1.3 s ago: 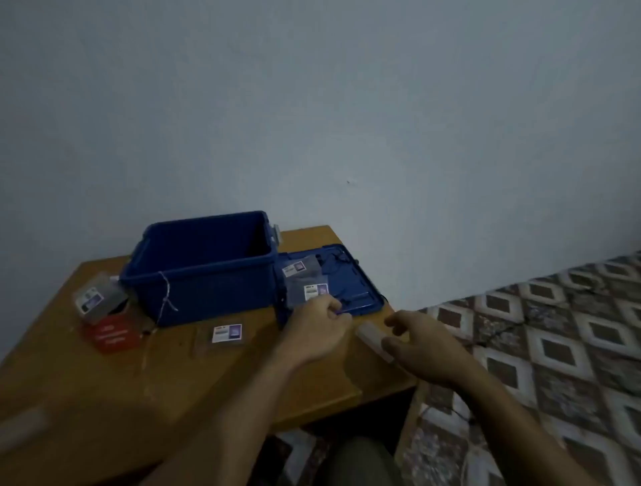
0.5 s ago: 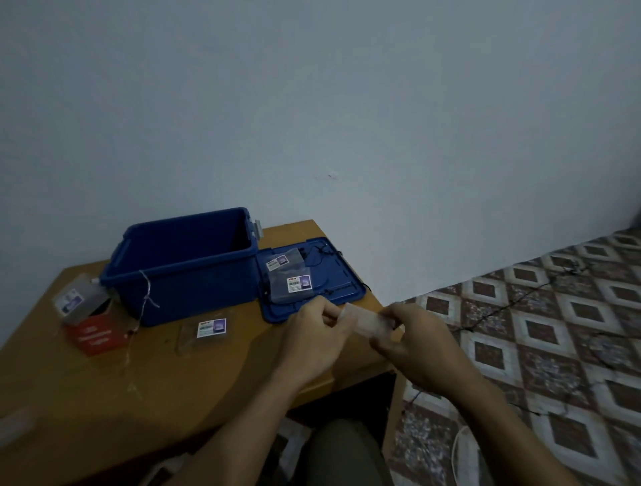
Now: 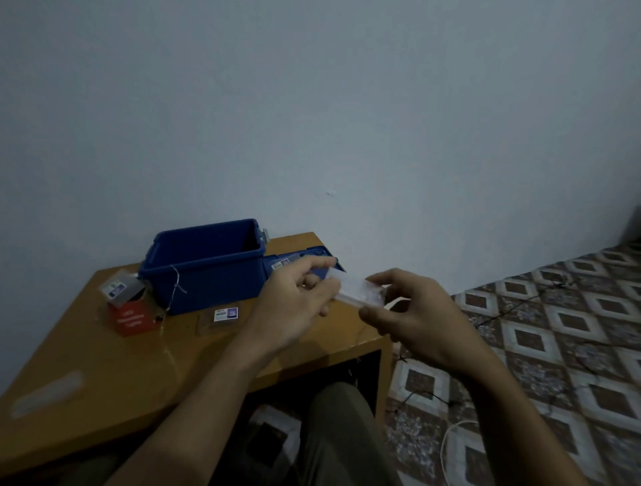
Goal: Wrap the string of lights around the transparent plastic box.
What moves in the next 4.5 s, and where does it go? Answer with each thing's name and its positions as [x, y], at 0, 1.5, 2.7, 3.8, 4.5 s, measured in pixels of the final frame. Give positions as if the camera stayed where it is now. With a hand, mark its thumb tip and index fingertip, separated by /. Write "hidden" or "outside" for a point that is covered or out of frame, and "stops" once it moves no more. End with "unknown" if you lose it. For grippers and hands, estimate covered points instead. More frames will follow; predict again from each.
small translucent battery box: [355, 288] [365, 319] [351, 303] [330, 350] [350, 300]
thin wire string lights: hidden [372, 302] [363, 325] [341, 377] [356, 309]
left hand: [334, 275]/[338, 259] [363, 286]/[359, 305] [356, 333]/[358, 327] [342, 311]/[328, 333] [350, 313]/[363, 320]
right hand: [359, 308]/[363, 281] [376, 321]/[373, 309] [374, 314]/[362, 311] [356, 349]/[345, 361] [357, 317]/[356, 296]

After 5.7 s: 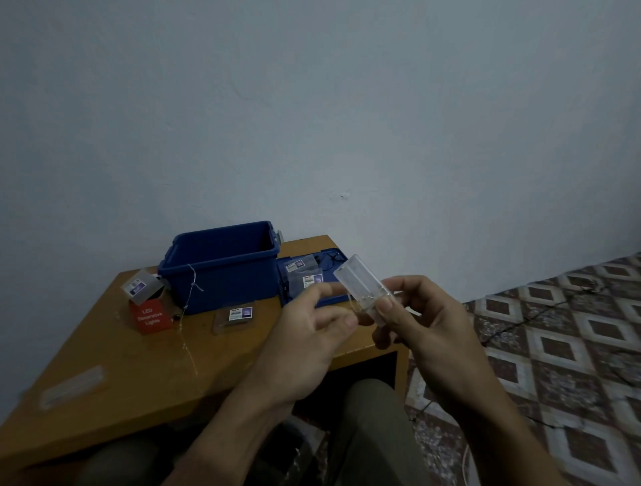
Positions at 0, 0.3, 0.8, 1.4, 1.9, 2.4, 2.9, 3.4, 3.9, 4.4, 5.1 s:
small translucent battery box: [365, 287] [364, 288] [358, 295] [332, 362] [364, 292] [355, 291] [357, 288] [365, 286] [355, 312] [347, 346] [364, 286]
thin wire string lights: [372, 299] [369, 300] [369, 311] [346, 366] [372, 303] [364, 303] [364, 300] [372, 299] [369, 320] [354, 348] [373, 293]
left hand: [355, 307]/[356, 285] [349, 315]/[359, 302] [352, 322]/[357, 345] [354, 297]/[331, 327] [365, 297]/[381, 298] [343, 308]/[358, 301] [347, 307]/[357, 299] [345, 309]/[349, 339] [351, 325]/[343, 349] [357, 297]/[338, 323] [349, 303]/[358, 293]
right hand: [381, 302]/[378, 292] [381, 303]/[376, 293] [379, 311]/[364, 300] [354, 356]/[346, 350] [372, 307]/[377, 289] [373, 304]/[367, 285] [375, 301]/[373, 286] [385, 300]/[374, 284] [382, 323]/[357, 307] [360, 341]/[356, 333] [386, 296]/[382, 271]

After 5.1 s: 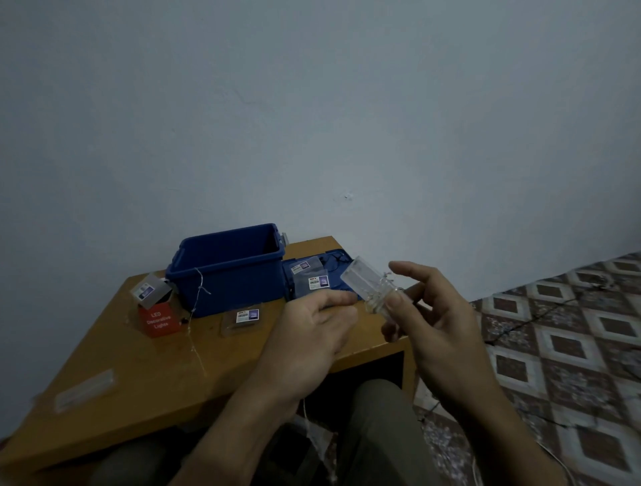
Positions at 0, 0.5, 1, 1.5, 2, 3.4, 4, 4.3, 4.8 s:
small translucent battery box: [370, 287] [364, 292] [363, 291] [362, 315] [348, 349] [356, 298] [359, 298] [357, 301] [359, 319]
thin wire string lights: [379, 294] [372, 299] [373, 298] [374, 322] [357, 352] [363, 304] [365, 304] [364, 307] [370, 325]
left hand: [355, 304]/[364, 293] [343, 305]/[355, 296] [345, 308]/[354, 297] [351, 328]/[355, 350] [355, 300]/[337, 327] [337, 306]/[344, 296] [345, 318]/[364, 307] [344, 323]/[359, 306] [337, 333]/[334, 347]
right hand: [391, 296]/[387, 271] [385, 297]/[376, 284] [385, 301]/[379, 280] [387, 327]/[365, 306] [357, 351]/[354, 332] [376, 310]/[363, 282] [384, 309]/[364, 284] [382, 312]/[362, 287] [386, 330]/[358, 301]

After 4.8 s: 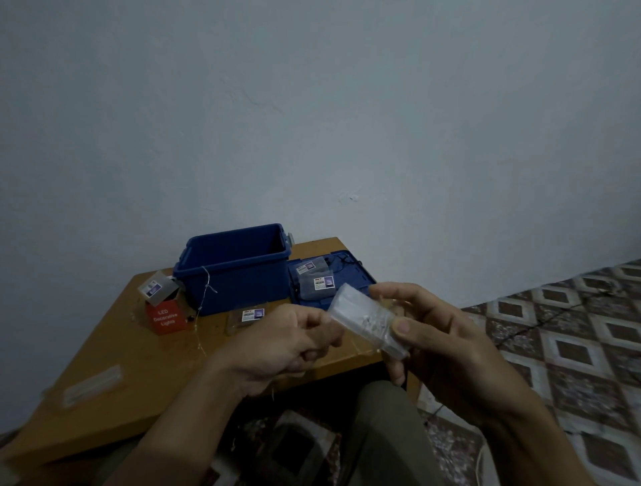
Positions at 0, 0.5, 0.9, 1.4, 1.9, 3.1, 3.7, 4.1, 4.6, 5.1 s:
small translucent battery box: [368, 320] [354, 353] [363, 303] [360, 300] [360, 304] [333, 384] [340, 324] [345, 315] [340, 321] [343, 325]
thin wire string lights: [378, 326] [362, 357] [369, 308] [365, 305] [364, 308] [339, 388] [340, 328] [347, 320] [346, 326] [343, 328]
left hand: [345, 332]/[341, 347] [366, 306]/[345, 327] [346, 305]/[351, 312] [339, 301]/[354, 305] [341, 307]/[360, 309] [340, 340]/[321, 357] [323, 301]/[324, 329] [329, 313]/[326, 337] [324, 286]/[340, 301] [328, 309]/[334, 300]
right hand: [395, 331]/[367, 301] [365, 352]/[362, 334] [381, 313]/[373, 284] [382, 313]/[367, 281] [380, 316]/[366, 291] [356, 372]/[340, 360] [349, 335]/[342, 315] [360, 327]/[352, 305] [356, 330]/[346, 308] [355, 332]/[345, 311]

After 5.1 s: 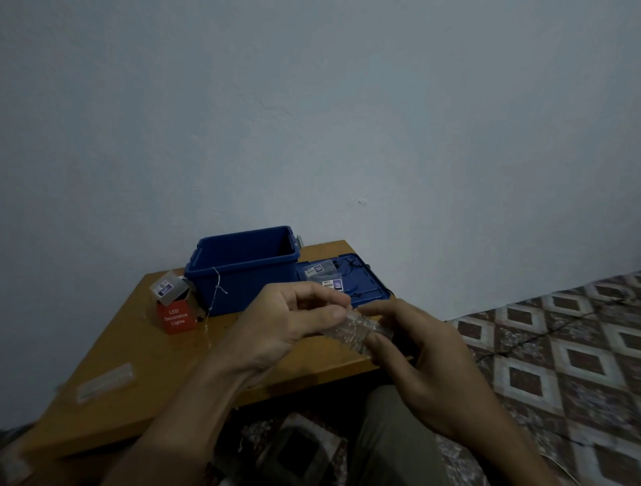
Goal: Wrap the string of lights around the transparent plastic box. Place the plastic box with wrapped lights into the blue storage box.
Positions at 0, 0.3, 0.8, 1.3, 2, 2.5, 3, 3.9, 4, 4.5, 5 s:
small translucent battery box: [356, 329] [344, 326] [308, 333] [280, 349] [282, 315] [294, 323] [288, 291] [262, 302] [258, 307] [255, 311] [252, 322]
thin wire string lights: [356, 332] [346, 334] [310, 342] [280, 354] [283, 318] [294, 325] [288, 296] [264, 308] [261, 313] [263, 317] [264, 321]
clear plastic case with label: [252, 320] [252, 320] [252, 320] [252, 320] [261, 319] [266, 327] [267, 325] [260, 324] [260, 324] [263, 326] [263, 328]
left hand: [341, 312]/[347, 303] [334, 326]/[335, 299] [303, 322]/[299, 305] [269, 335]/[274, 321] [249, 313]/[247, 312] [258, 331]/[253, 303] [255, 334]/[254, 306] [253, 330]/[248, 302] [254, 329]/[249, 302] [255, 331]/[249, 305] [259, 335]/[250, 305]
right hand: [368, 336]/[358, 314] [367, 335]/[357, 312] [299, 315]/[307, 318] [277, 333]/[277, 342] [280, 303]/[279, 311] [294, 312]/[293, 317] [292, 287]/[288, 287] [268, 302]/[264, 297] [267, 304]/[263, 300] [261, 312]/[260, 303] [257, 317]/[249, 307]

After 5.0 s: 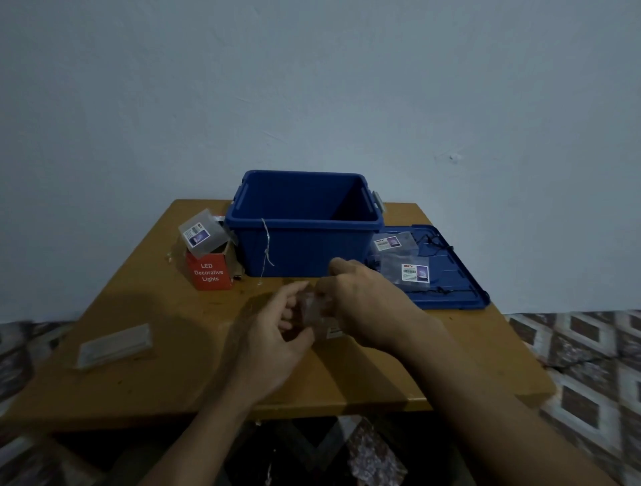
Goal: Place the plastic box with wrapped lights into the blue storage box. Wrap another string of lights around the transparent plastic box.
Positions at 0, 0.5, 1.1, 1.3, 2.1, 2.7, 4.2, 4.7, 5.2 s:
small translucent battery box: [311, 310] [328, 318] [330, 315] [331, 313] [328, 317] [330, 319] hidden hidden hidden
clear plastic case with label: [327, 323] [329, 312] [329, 317] [328, 316] [327, 319] [328, 322] [325, 279] [315, 278] [315, 278]
white wire string lights with battery pack: [266, 251] [266, 251] [266, 251] [266, 251] [266, 251] [266, 251] [266, 251] [266, 251] [242, 184]
left hand: [317, 327]/[311, 285] [323, 321]/[324, 318] [307, 304]/[296, 281] [309, 306]/[308, 291] [300, 305]/[309, 296] [312, 306]/[315, 302] [302, 248]/[309, 248] [259, 274]/[265, 279] [208, 207]/[221, 221]
right hand: [320, 305]/[309, 287] [334, 325]/[337, 316] [356, 309]/[344, 304] [356, 308]/[346, 301] [353, 308]/[343, 304] [346, 312]/[348, 306] [341, 251]/[336, 236] [268, 242]/[256, 194] [262, 161]/[271, 171]

